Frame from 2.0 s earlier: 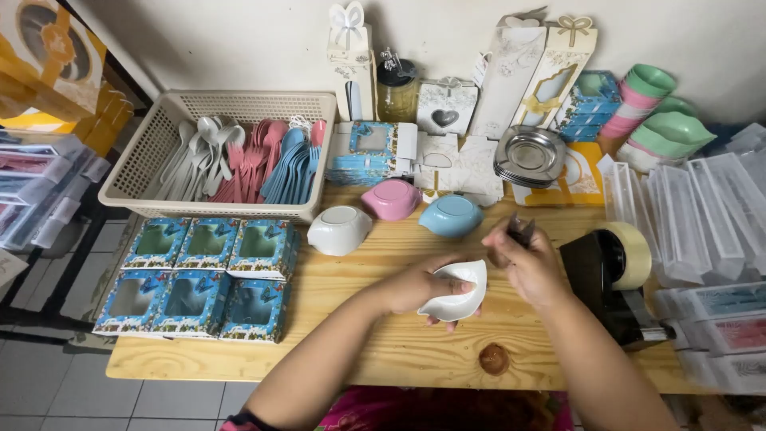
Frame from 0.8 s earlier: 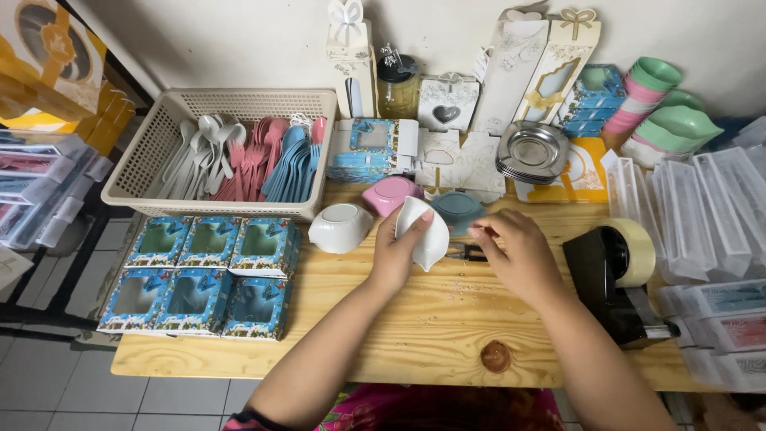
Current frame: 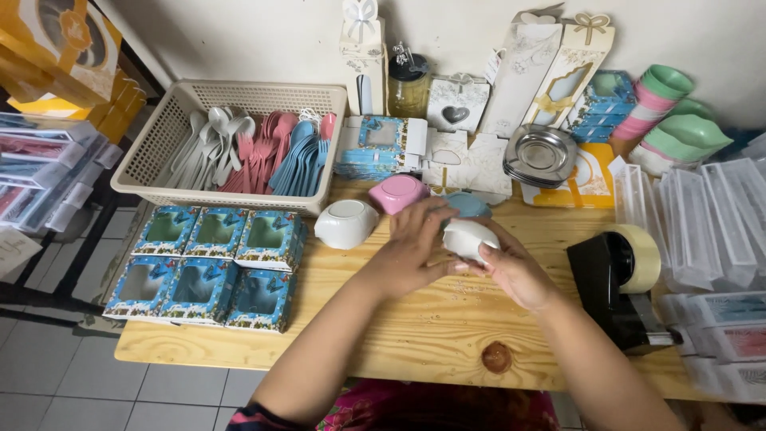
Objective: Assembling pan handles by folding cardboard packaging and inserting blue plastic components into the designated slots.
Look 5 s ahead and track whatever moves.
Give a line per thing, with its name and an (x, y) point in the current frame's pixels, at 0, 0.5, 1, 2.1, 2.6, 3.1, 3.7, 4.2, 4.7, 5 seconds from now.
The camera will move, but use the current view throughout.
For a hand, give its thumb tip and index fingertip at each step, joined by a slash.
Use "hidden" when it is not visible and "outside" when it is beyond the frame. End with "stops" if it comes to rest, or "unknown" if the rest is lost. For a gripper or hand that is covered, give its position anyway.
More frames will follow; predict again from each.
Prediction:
white leaf-shaped bowl: (470, 241) (524, 235) (515, 224) (505, 251) (499, 251) (510, 245) (526, 235) (526, 235) hidden hidden
blue cardboard window box: (383, 133) (383, 133) (383, 133) (396, 133) (398, 137) (475, 228) (448, 209) (443, 225) (453, 229) (463, 217)
left hand: (464, 268)/(457, 215) (357, 233)/(360, 194) (348, 239)/(352, 209) (371, 159)/(382, 138) (370, 162)/(387, 140) (452, 232)/(463, 237) (433, 215)/(408, 187) (412, 223)/(425, 201) (426, 215)/(437, 236) (426, 214)/(434, 199)
right hand: (479, 246)/(459, 222) (554, 245)/(552, 230) (542, 227)/(540, 220) (521, 230)/(527, 238) (520, 231)/(525, 226) (492, 230)/(486, 200) (481, 234)/(486, 203) (480, 236)/(479, 220) (479, 235)/(483, 228) (491, 221)/(498, 203)

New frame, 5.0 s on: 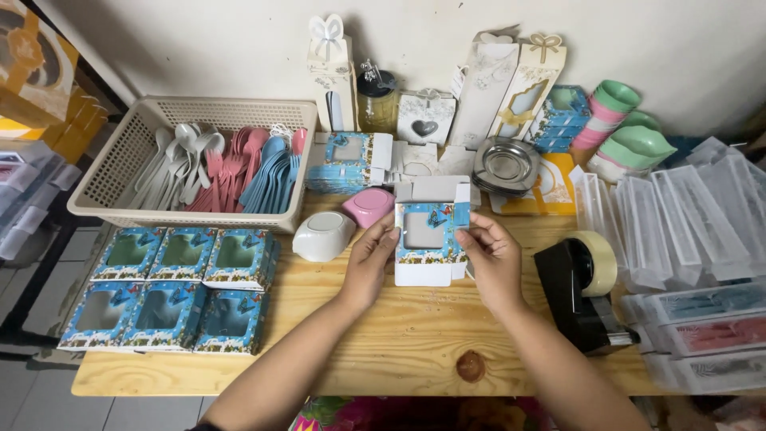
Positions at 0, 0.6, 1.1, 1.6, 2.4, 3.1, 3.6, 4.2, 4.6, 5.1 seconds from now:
blue cardboard window box: (430, 232) (417, 246) (437, 253) (447, 259) (431, 266) (430, 286) (422, 287) (427, 263) stops
left hand: (395, 230)/(403, 214) (390, 230)/(386, 197) (394, 238)/(402, 206) (432, 290)/(421, 229) (425, 276)/(405, 226) (425, 273)/(412, 252) (421, 265)/(400, 252) (441, 284)/(414, 227) (430, 278)/(420, 231) (427, 275)/(423, 237)
right hand: (458, 234)/(464, 216) (459, 247)/(424, 240) (463, 249)/(454, 245) (434, 286)/(468, 244) (442, 269)/(465, 222) (449, 261)/(470, 247) (440, 263)/(443, 259) (446, 260)/(455, 269) (441, 259)/(453, 276) (450, 258)/(454, 252)

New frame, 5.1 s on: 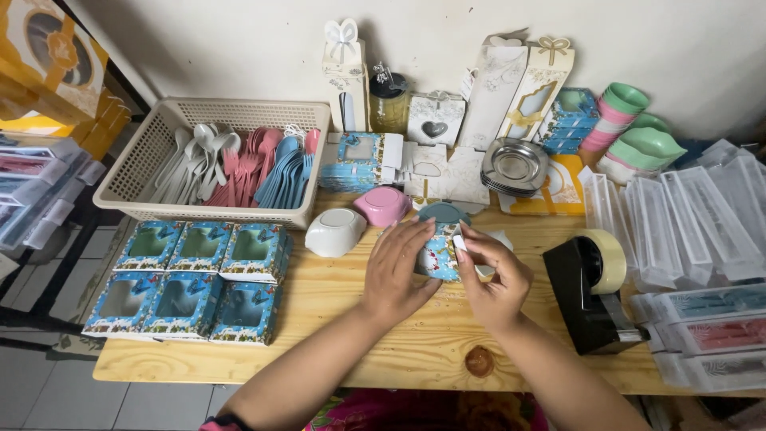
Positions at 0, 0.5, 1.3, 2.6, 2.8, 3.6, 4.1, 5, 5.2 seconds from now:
white leaf-shaped bowl: (498, 243) (498, 243) (498, 243) (498, 243) (498, 243) (490, 255) (521, 213) (514, 212) (549, 214)
blue cardboard window box: (440, 251) (440, 251) (434, 250) (439, 242) (455, 225) (424, 223) (437, 232) (443, 236) (443, 237)
left hand: (438, 269)/(434, 230) (438, 268)/(433, 229) (441, 269)/(423, 223) (446, 277)/(425, 229) (436, 282)/(424, 218) (397, 230)/(393, 211) (422, 240)/(416, 217) (427, 246)/(422, 222) (427, 246)/(422, 222)
right hand: (460, 251)/(464, 245) (459, 251)/(463, 245) (459, 251)/(448, 227) (439, 264)/(459, 230) (455, 255)/(467, 240) (495, 262)/(513, 223) (539, 216)/(561, 214) (530, 214)/(549, 203) (521, 211)/(561, 196)

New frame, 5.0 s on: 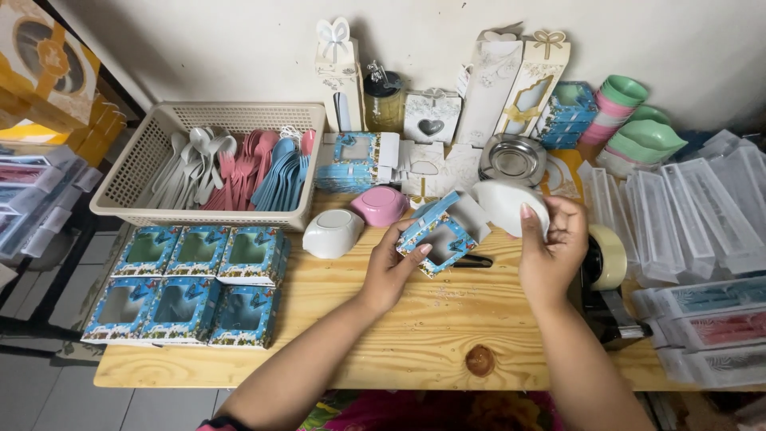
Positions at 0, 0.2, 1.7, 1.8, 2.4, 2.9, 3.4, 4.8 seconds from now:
white leaf-shaped bowl: (512, 207) (547, 209) (469, 239) (468, 239) (430, 249) (446, 252) (448, 265) (433, 260)
blue cardboard window box: (442, 233) (442, 234) (430, 245) (430, 246) (430, 247) (446, 247) (448, 253) (436, 256)
left hand: (425, 244)/(420, 220) (425, 244)/(420, 220) (397, 233)/(406, 218) (397, 233)/(406, 218) (396, 236)/(404, 221) (424, 247)/(435, 215) (441, 262)/(437, 238) (417, 241)/(420, 229)
right hand: (528, 209)/(547, 198) (519, 206)/(559, 190) (494, 231)/(504, 192) (491, 230)/(500, 195) (458, 241)/(451, 228) (464, 229)/(465, 225) (454, 245)/(453, 241) (459, 243)/(456, 236)

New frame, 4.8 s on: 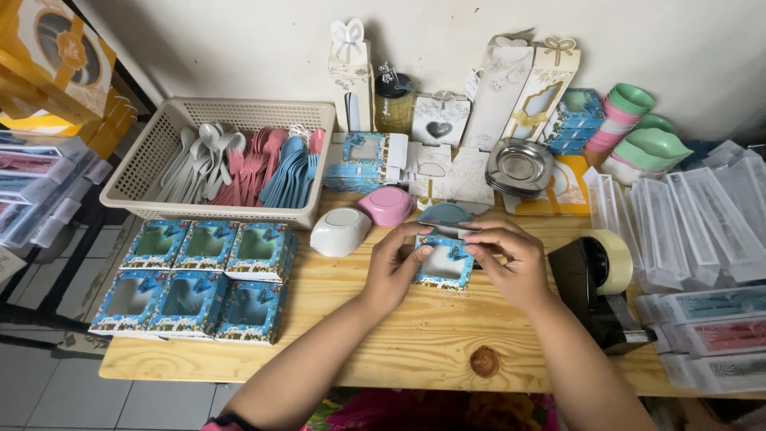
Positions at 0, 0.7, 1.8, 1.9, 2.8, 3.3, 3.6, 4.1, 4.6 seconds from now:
white leaf-shaped bowl: (443, 261) (430, 270) (435, 257) (442, 261) (440, 259) (436, 256) (431, 255) (431, 255) (424, 255)
left hand: (425, 242)/(429, 230) (427, 245)/(419, 239) (446, 277)/(440, 224) (450, 281)/(449, 230) (451, 281)/(447, 229) (453, 277)/(443, 224) (453, 275)/(434, 219) (454, 278)/(433, 216) (449, 274)/(422, 216)
right hand: (467, 245)/(464, 238) (448, 264)/(454, 252) (455, 249)/(459, 235) (460, 247)/(467, 241) (463, 245)/(461, 235) (462, 245)/(453, 228) (464, 248)/(449, 223) (460, 249)/(446, 222) (443, 258)/(442, 224)

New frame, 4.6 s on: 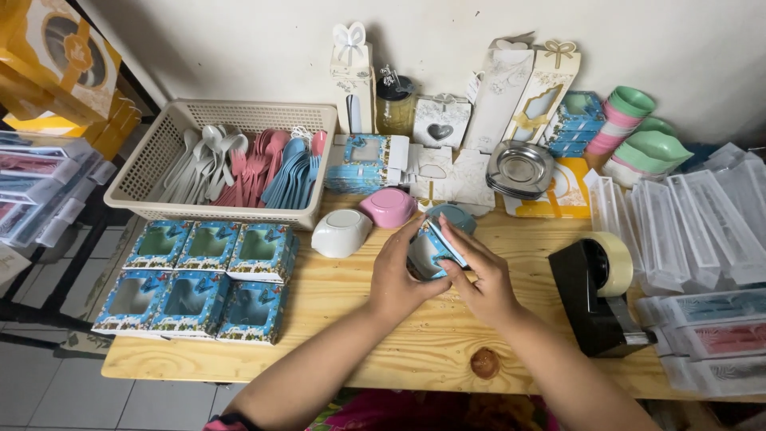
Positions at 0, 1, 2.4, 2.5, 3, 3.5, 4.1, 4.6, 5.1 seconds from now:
white leaf-shaped bowl: (424, 256) (430, 268) (429, 258) (428, 260) (396, 266) (250, 301) (226, 304) stops
blue cardboard window box: (434, 250) (433, 258) (430, 260) (429, 261) (388, 269) (249, 306) (225, 309) stops
left hand: (449, 275)/(422, 217) (456, 277)/(436, 234) (415, 225)/(418, 228) (418, 230)/(421, 232) (394, 250)/(412, 214) (447, 245)/(455, 242) (442, 249)/(449, 245) stops
right hand: (442, 259)/(441, 225) (446, 262)/(438, 244) (446, 291)/(444, 230) (446, 290)/(446, 232) (415, 307)/(426, 233) (274, 335)/(281, 274) (278, 341)/(274, 283) (269, 337)/(282, 311) (268, 336)/(282, 312)

